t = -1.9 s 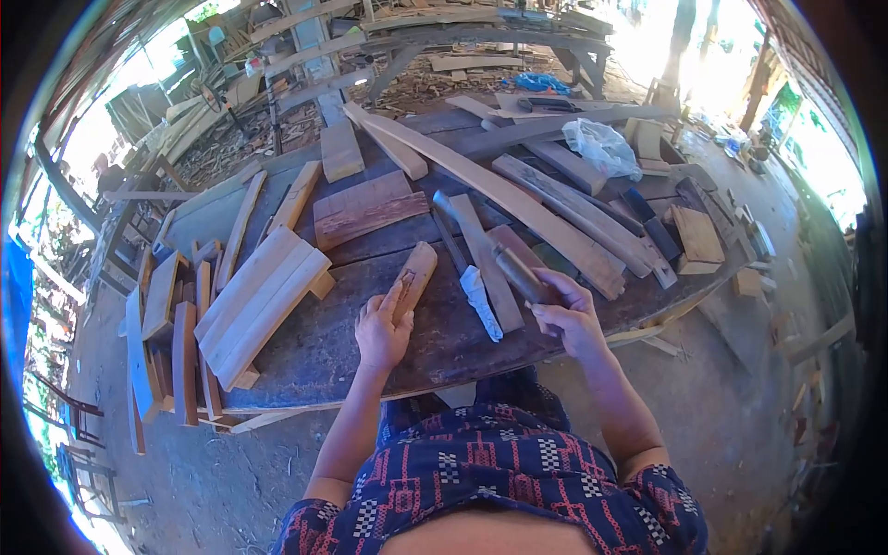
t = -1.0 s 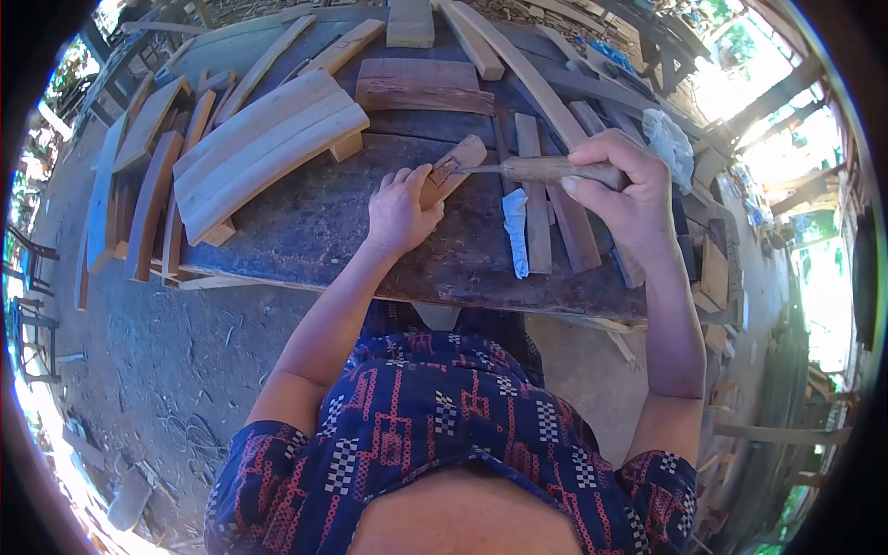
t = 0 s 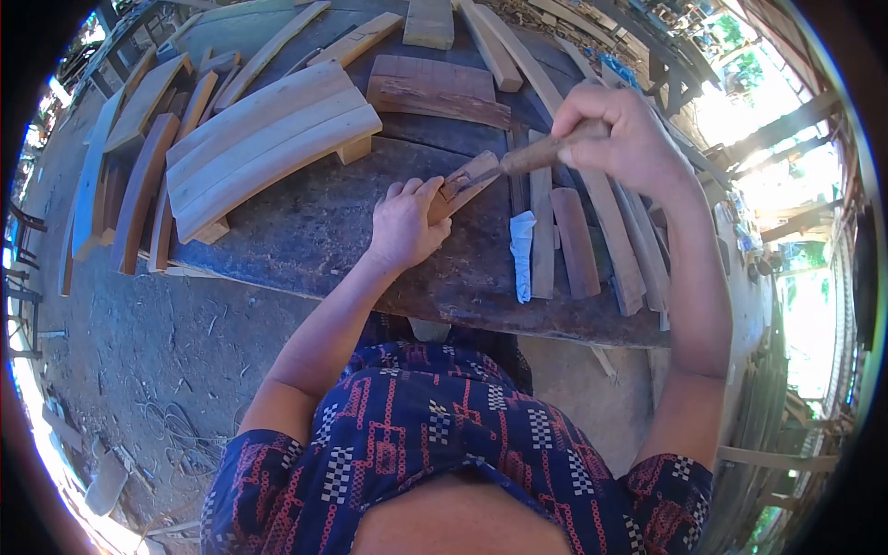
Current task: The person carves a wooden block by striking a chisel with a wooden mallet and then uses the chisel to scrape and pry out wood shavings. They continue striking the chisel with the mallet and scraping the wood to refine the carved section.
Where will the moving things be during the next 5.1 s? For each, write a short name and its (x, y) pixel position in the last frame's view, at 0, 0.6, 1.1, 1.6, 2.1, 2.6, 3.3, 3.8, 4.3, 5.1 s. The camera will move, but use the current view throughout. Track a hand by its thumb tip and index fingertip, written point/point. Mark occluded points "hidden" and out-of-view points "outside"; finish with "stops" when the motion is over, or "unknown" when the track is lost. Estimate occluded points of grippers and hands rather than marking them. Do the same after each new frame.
wooden-handled chisel: (534, 154) (511, 159) (543, 130) (553, 134) (554, 139) (562, 143) (550, 132) (553, 135) (554, 137) (546, 138)
small wooden block with carved mortise: (459, 187) (467, 207) stops
reddish wooden bar mallet: (574, 243) (574, 243) (574, 243) (595, 224) (625, 162) (741, 202) (653, 211) (797, 319) (807, 313) (571, 244)
left hand: (442, 222)/(437, 178) (505, 187)/(498, 130) (567, 162)/(569, 124) (571, 174)/(565, 159) (576, 176)/(570, 161) (580, 178)/(569, 166) (568, 170)/(559, 162) (570, 177)/(557, 164) (569, 176)/(559, 168) (558, 176)/(549, 161)
right hand: (572, 152)/(568, 138) (500, 129)/(539, 129) (585, 250)/(609, 218) (592, 262)/(610, 248) (640, 228)/(647, 195) (709, 234)/(712, 207) (631, 268)/(641, 232) (798, 337)/(808, 275) (799, 311)/(809, 267) (576, 267)/(605, 242)

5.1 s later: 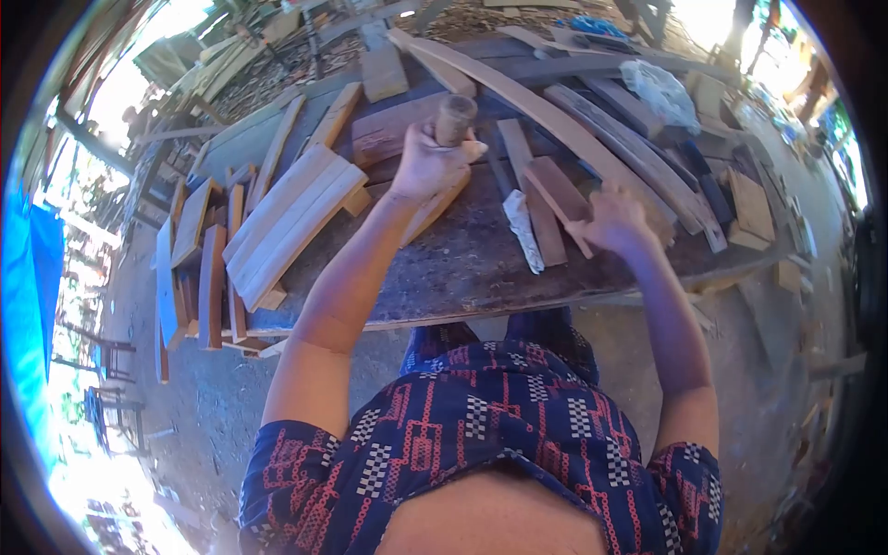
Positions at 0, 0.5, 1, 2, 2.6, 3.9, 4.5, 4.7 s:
wooden-handled chisel: (452, 123) (438, 156) (424, 152) (496, 208) (485, 157) (446, 149) (398, 140) (389, 117)
left hand: (481, 147)/(467, 140) (446, 187)/(435, 162) (429, 222)/(407, 194) (423, 223)/(402, 194) (414, 244)/(413, 206) unknown
right hand: (567, 220)/(591, 185) (426, 136)/(437, 124) (434, 139)/(440, 128) (530, 218)/(533, 206) (513, 111)/(523, 116) (443, 103)/(465, 105) (338, 102)/(377, 95) (346, 101)/(376, 94)

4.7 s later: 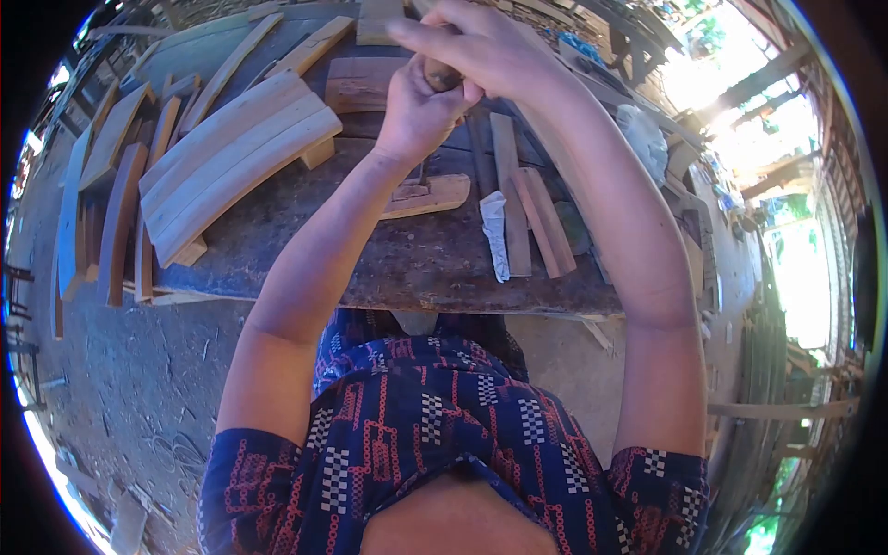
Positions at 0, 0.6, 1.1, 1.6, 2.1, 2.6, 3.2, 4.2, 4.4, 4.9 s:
wooden-handled chisel: (441, 76) (447, 63) (465, 67) (473, 72) (477, 76) (479, 79) (483, 89) (469, 120) (461, 104) (457, 89)
reddish wooden bar mallet: (544, 222) (544, 216) (747, 15) (600, 18) (676, 31) (681, 45) (542, 197) (544, 212) stops
left hand: (482, 89)/(470, 72) (483, 85)/(470, 78) (495, 92)/(480, 86) (504, 100)/(485, 93) (504, 106)/(488, 95) (507, 110)/(493, 98) (511, 116)/(495, 111) (408, 222)/(386, 184) stops
right hand: (414, 36)/(437, 44) (547, 257)/(567, 239) (707, 59)/(700, 33) (634, 64)/(632, 57) (677, 87)/(654, 85) (661, 126)/(660, 89) (545, 238)/(568, 223) (468, 79)/(473, 78) (454, 59)/(469, 56) (457, 47)/(466, 49)

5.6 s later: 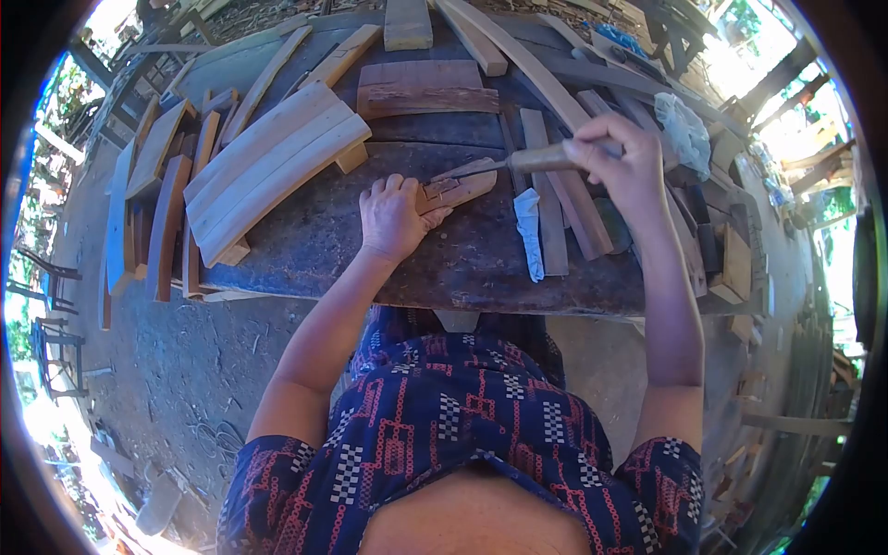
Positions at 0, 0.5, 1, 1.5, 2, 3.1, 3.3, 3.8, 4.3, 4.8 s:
wooden-handled chisel: (534, 160) (516, 196) (467, 163) (499, 129) (505, 118) (527, 131) (529, 132) (523, 128) (528, 123) (511, 142)
small wooden block with carved mortise: (452, 186) (446, 187) (443, 187) (444, 207) stops
reddish wooden bar mallet: (580, 208) (580, 208) (580, 208) (580, 208) (576, 191) (842, 207) (627, 136) (615, 145) (580, 216) (697, 250)
left hand: (444, 213)/(416, 192) (443, 213)/(413, 195) (442, 214)/(414, 177) (518, 164)/(526, 128) (524, 164)/(527, 145) (527, 175)/(533, 158) (532, 178)/(537, 162) (529, 173)/(532, 156) (540, 166)/(536, 149) (464, 182)/(454, 136)
right hand: (571, 146)/(581, 145) (557, 201)/(562, 191) (488, 147)/(492, 138) (564, 150)/(569, 129) (579, 230)/(598, 215) (800, 242)/(779, 199) (656, 240)/(668, 198) (616, 218)/(631, 181) (579, 222)/(607, 194) (517, 105)/(535, 104)

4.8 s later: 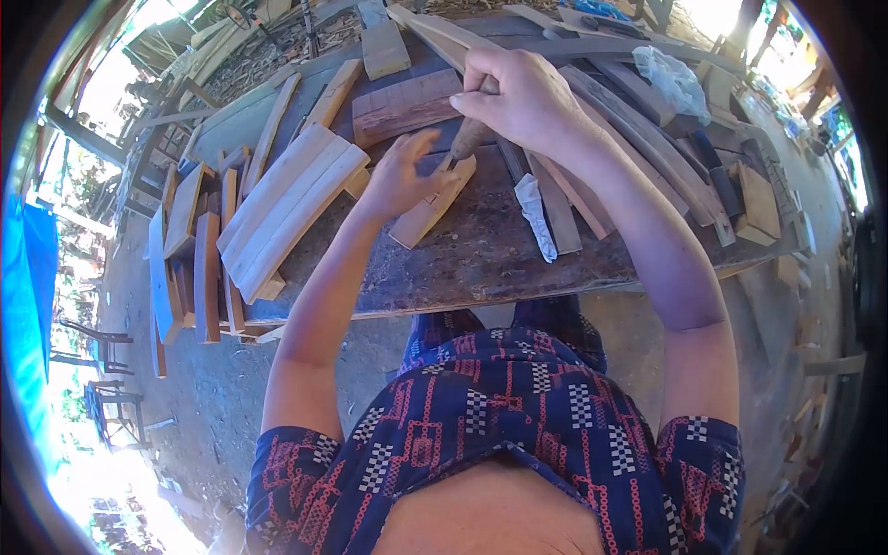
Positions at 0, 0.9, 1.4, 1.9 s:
wooden-handled chisel: (469, 133) (509, 169) (536, 204) (544, 236)
small wooden block with carved mortise: (433, 203) (444, 180) (452, 182) (459, 184)
left hand: (454, 182)/(438, 142) (434, 225)/(418, 184) (435, 228)/(422, 186) (444, 232)/(429, 184)
right hand: (463, 99)/(481, 92) (528, 159)/(548, 160) (563, 220)/(576, 210) (569, 263)/(574, 240)

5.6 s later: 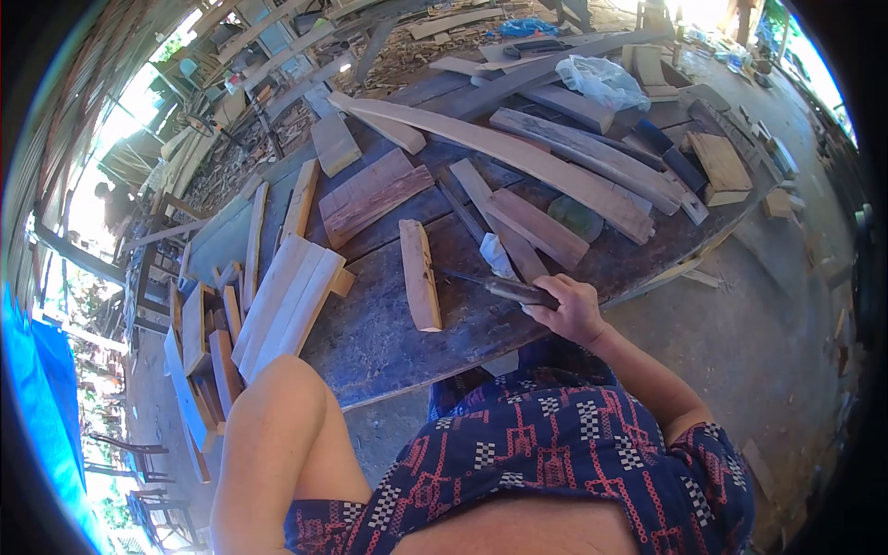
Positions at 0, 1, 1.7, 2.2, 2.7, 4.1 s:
wooden-handled chisel: (506, 289) (505, 289) (504, 289) (503, 290) (504, 291) (468, 283)
left hand: outside outside outside outside (330, 442)/(386, 427) (402, 308)/(376, 284)
right hand: (531, 308)/(538, 285) (529, 308)/(537, 286) (529, 307)/(537, 285) (527, 308)/(536, 285) (525, 309)/(533, 286) (508, 275)/(507, 258)

